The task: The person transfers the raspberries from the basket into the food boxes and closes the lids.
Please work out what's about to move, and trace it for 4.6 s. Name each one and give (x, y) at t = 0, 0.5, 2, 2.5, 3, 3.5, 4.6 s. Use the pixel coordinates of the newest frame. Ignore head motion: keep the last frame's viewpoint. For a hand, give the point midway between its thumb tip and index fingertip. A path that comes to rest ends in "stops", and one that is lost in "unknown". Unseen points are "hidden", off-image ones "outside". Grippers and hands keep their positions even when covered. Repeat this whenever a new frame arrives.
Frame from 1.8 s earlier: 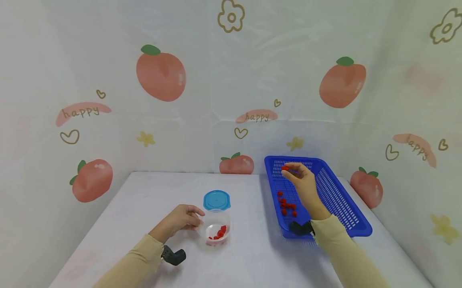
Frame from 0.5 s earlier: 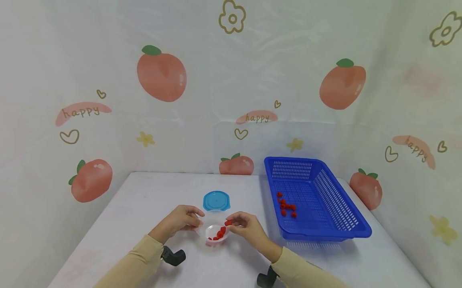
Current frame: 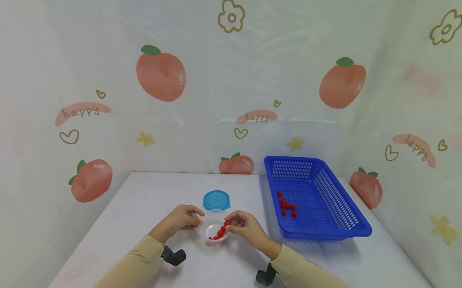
red raspberry: (227, 223) (226, 223) (209, 228) stops
right hand: (223, 226) (223, 227) (222, 227) (222, 227) (222, 225) (233, 207) (288, 177)

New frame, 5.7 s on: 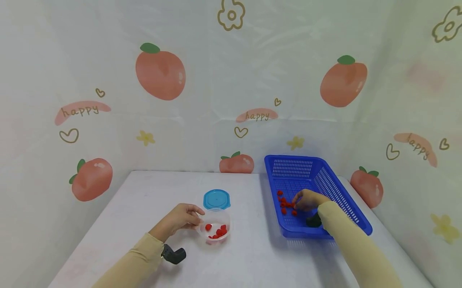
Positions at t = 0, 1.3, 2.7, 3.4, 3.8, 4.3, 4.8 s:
red raspberry: (293, 206) (290, 189) (263, 185) (238, 212) (232, 219) stops
right hand: (294, 209) (289, 193) (260, 187) (234, 215) (228, 221) (226, 224) (225, 225)

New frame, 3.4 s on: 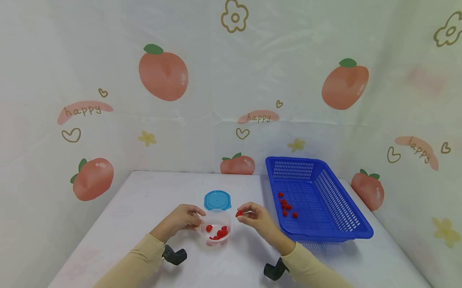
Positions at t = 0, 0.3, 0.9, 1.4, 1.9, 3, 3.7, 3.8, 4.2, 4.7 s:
red raspberry: (239, 214) (233, 220) (231, 222) (231, 222) (228, 223) (224, 229) hidden hidden hidden hidden
right hand: (235, 216) (229, 222) (227, 225) (226, 226) (225, 226) (228, 223) (255, 190) (261, 184) (283, 169) (290, 182)

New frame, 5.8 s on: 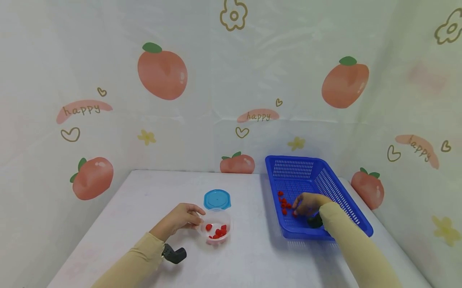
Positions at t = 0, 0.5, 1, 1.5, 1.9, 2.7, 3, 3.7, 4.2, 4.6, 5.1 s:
red raspberry: (295, 214) (294, 213) (293, 201) (292, 182) (288, 173) (261, 180) (249, 193) (233, 217) (229, 221) stops
right hand: (295, 214) (295, 215) (293, 205) (290, 184) (286, 175) (257, 182) (245, 195) (229, 219) (225, 224) stops

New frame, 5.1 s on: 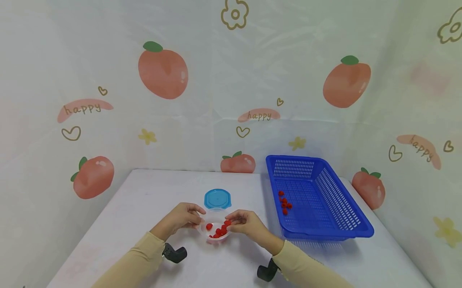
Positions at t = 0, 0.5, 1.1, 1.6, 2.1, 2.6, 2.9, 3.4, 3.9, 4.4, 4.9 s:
right hand: (224, 225) (225, 226) (226, 224) (236, 209) (267, 169) (289, 170) (289, 181) (288, 197) (289, 208) stops

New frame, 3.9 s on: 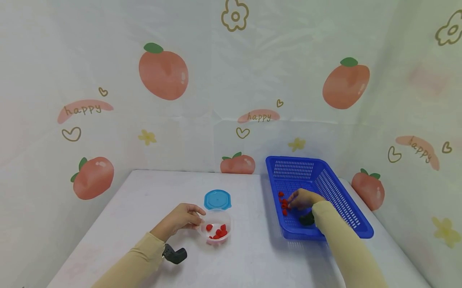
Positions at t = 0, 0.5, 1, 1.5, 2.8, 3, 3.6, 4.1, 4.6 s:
red raspberry: (289, 206) (289, 206) (291, 201) (290, 186) (282, 170) (272, 177) (246, 204) (232, 219) (229, 221)
right hand: (288, 208) (289, 210) (291, 207) (287, 189) (279, 171) (268, 178) (240, 207) (227, 222) (225, 224)

